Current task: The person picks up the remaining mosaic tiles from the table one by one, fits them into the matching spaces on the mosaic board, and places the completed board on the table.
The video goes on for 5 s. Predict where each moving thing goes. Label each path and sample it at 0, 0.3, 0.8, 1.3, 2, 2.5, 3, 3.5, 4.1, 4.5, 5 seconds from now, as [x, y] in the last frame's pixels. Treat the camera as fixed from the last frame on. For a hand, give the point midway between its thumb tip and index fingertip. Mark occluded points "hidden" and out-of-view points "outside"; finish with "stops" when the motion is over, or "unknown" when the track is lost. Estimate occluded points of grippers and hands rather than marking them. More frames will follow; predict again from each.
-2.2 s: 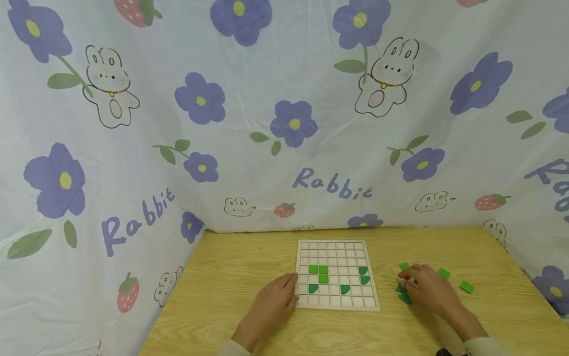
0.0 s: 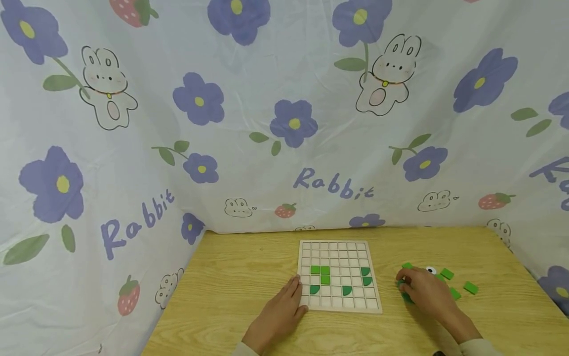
dark green quarter-circle tile: [401, 283] [397, 280] [388, 270] [372, 261] [352, 258] [337, 258] [325, 257] [315, 258] [307, 259] stops
right hand: [386, 284] [384, 281] [371, 268] [358, 261] [338, 256] [326, 253] [314, 253] [304, 255] [297, 256] stops

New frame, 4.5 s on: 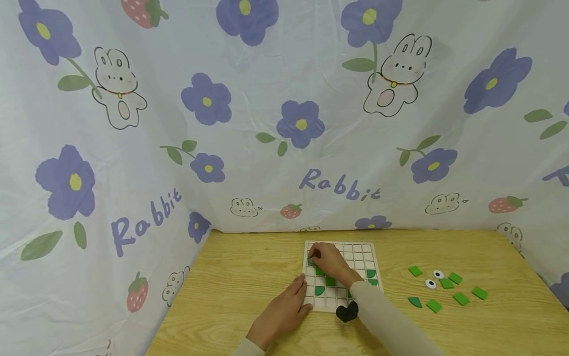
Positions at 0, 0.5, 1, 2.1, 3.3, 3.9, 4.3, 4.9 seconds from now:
right hand: [301, 257] [300, 257] [301, 260] [306, 254] [345, 250] [380, 254] [397, 259] [404, 268]

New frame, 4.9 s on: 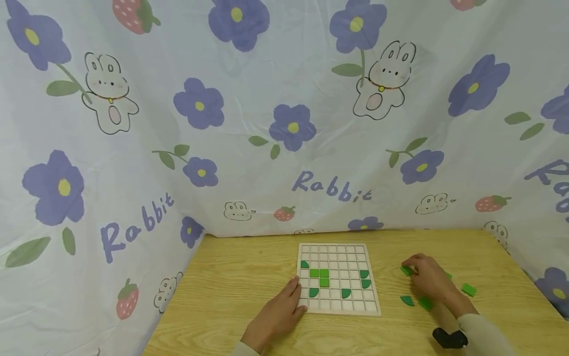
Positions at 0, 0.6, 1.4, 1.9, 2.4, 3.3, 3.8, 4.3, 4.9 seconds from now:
light green square tile: [406, 270] [408, 270] [407, 267] [400, 262] [387, 258] [344, 256] [322, 257] [311, 265] [306, 270]
right hand: [396, 267] [395, 269] [395, 267] [387, 263] [375, 258] [334, 256] [312, 259] [301, 266] [296, 270]

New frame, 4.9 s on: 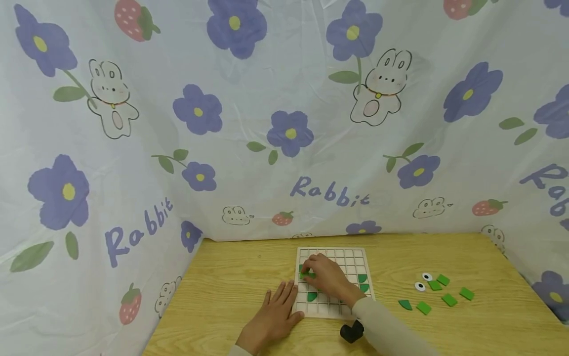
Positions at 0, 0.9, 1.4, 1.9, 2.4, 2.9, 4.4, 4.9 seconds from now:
right hand: [294, 274] [293, 276] [294, 274] [299, 273] [313, 266] [336, 262] [389, 293] [390, 304]

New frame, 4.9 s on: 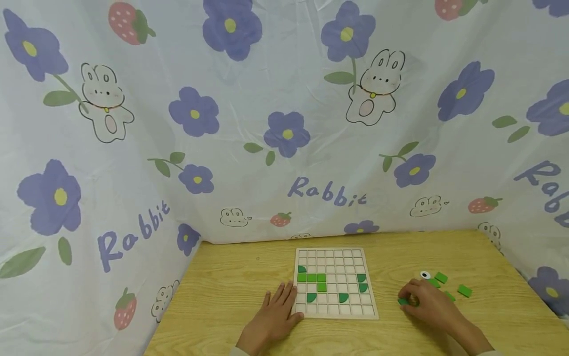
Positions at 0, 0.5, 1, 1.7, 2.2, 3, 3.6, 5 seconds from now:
dark green quarter-circle tile: [403, 302] [403, 302] [403, 302] [402, 298] [396, 288] [378, 273] [365, 267] [332, 263]
right hand: [388, 303] [389, 304] [389, 304] [387, 299] [382, 287] [365, 272] [354, 268] [321, 263]

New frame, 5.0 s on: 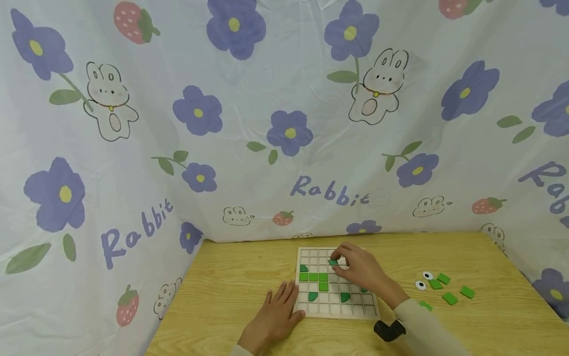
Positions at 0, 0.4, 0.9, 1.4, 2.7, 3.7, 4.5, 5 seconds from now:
dark green quarter-circle tile: [333, 262] [324, 262] [315, 264] [308, 272] [303, 284] stops
right hand: [323, 263] [313, 263] [305, 264] [298, 273] [293, 285] [296, 282] [306, 276] [318, 275]

